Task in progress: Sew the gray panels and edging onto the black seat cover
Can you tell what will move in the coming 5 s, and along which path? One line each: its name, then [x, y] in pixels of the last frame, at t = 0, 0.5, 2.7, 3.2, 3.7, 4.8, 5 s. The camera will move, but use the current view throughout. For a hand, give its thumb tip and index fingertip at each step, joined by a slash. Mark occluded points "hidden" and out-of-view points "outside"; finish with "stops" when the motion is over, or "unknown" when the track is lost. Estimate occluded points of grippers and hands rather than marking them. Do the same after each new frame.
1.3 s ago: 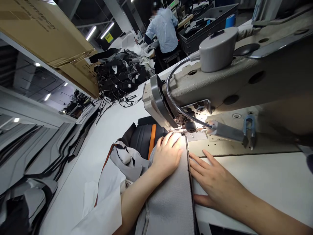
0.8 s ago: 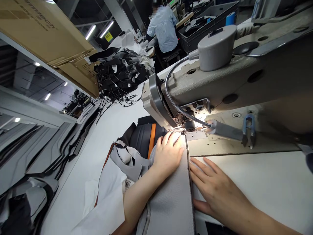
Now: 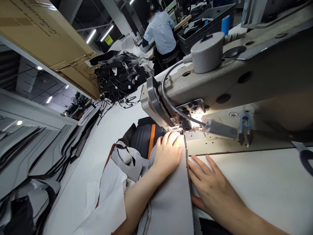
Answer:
black and gray seat cover with orange stripe: [143, 175] [143, 175] [143, 174] [142, 170] [145, 164] [144, 166] [145, 159]
left hand: [181, 147]/[181, 136] [181, 147]/[182, 136] [173, 130]/[172, 131] unknown
right hand: [186, 190]/[183, 168] [188, 189]/[184, 170] [192, 182]/[181, 175] [191, 173]/[180, 167] [192, 194]/[183, 171] [193, 178]/[184, 175] [193, 169]/[180, 164]

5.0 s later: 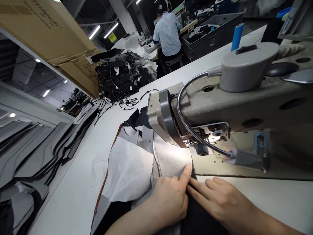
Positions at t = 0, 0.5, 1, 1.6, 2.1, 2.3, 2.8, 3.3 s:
black and gray seat cover with orange stripe: [147, 176] [149, 174] [149, 183] [150, 184] [153, 188] [152, 185] [147, 183] [147, 180]
left hand: [182, 195]/[188, 166] [180, 183]/[185, 156] [182, 174]/[186, 152] [177, 178]/[185, 154] [178, 172]/[188, 156] [184, 166]/[189, 157] [173, 170]/[180, 155] [174, 166]/[174, 167]
right hand: [203, 195]/[187, 186] [213, 197]/[188, 184] [210, 183]/[191, 176] [215, 195]/[192, 192] [192, 193]/[181, 184] [195, 184]/[180, 177] [185, 190]/[188, 197] [190, 192]/[187, 192]

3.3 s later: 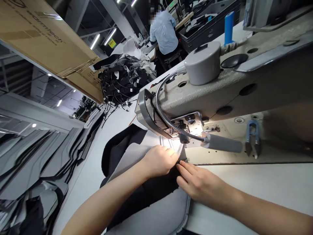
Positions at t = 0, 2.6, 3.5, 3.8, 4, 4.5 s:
black and gray seat cover with orange stripe: [146, 171] [140, 165] [145, 164] [145, 164] [145, 165] [141, 165]
blue thread snips: [252, 137] [252, 137] [252, 137] [252, 137] [252, 137] [258, 133]
left hand: [170, 158]/[171, 159] [176, 153]/[166, 156] [172, 154]/[180, 149] [172, 151]/[180, 146] [172, 154]/[182, 146] [174, 159]/[183, 160]
right hand: [185, 180]/[182, 180] [198, 167]/[183, 155] [196, 165]/[182, 151] [197, 162]/[182, 151] [197, 162]/[182, 150] [280, 147]/[253, 137]

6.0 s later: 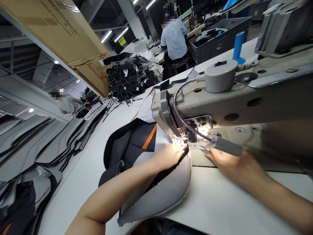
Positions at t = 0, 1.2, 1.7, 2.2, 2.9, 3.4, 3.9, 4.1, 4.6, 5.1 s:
blue thread snips: [211, 153] [255, 165] stops
right hand: [209, 153]/[208, 149] [187, 178]/[184, 166] [189, 169]/[185, 155] [191, 166]/[185, 153] [186, 177]/[177, 171] [193, 173]/[182, 164] [180, 195]/[173, 178] [180, 186]/[173, 174] [185, 183]/[179, 179] [189, 184]/[179, 175]

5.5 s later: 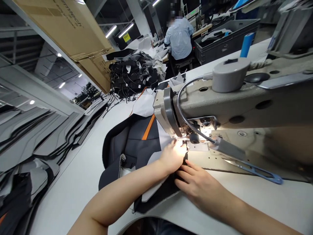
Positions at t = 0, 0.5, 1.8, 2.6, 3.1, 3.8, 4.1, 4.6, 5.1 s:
black and gray seat cover with orange stripe: [143, 154] [145, 156] [142, 155] [139, 160] [140, 162] [142, 158] [144, 152] [144, 149] [145, 140]
left hand: [183, 151]/[184, 150] [179, 167]/[185, 157] [144, 187]/[138, 200] [172, 164]/[172, 163] [170, 178]/[180, 172] [179, 182]/[187, 169] [178, 167]/[187, 157] [182, 166]/[185, 167] [180, 154]/[185, 152]
right hand: [183, 184]/[182, 185] [189, 187]/[181, 182] [179, 186]/[174, 174] [177, 208]/[166, 199] [174, 212]/[162, 195] [176, 210]/[168, 190] [181, 195]/[171, 180] [174, 188]/[168, 182] [174, 185]/[170, 171]

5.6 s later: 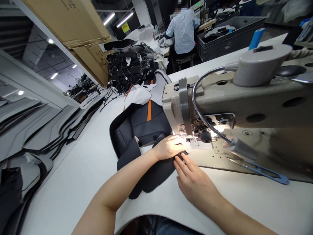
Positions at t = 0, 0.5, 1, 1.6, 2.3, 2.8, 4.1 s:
black and gray seat cover with orange stripe: [147, 132] [147, 127] [149, 125] [150, 123] [115, 162] [128, 174] [134, 160]
left hand: [183, 148]/[185, 149] [185, 138]/[189, 138] unknown
right hand: [176, 177]/[174, 162] [179, 175]/[176, 161] [181, 178]/[175, 166] [177, 197]/[168, 196] [177, 181]/[171, 183] [180, 167]/[167, 154] [181, 166]/[174, 164]

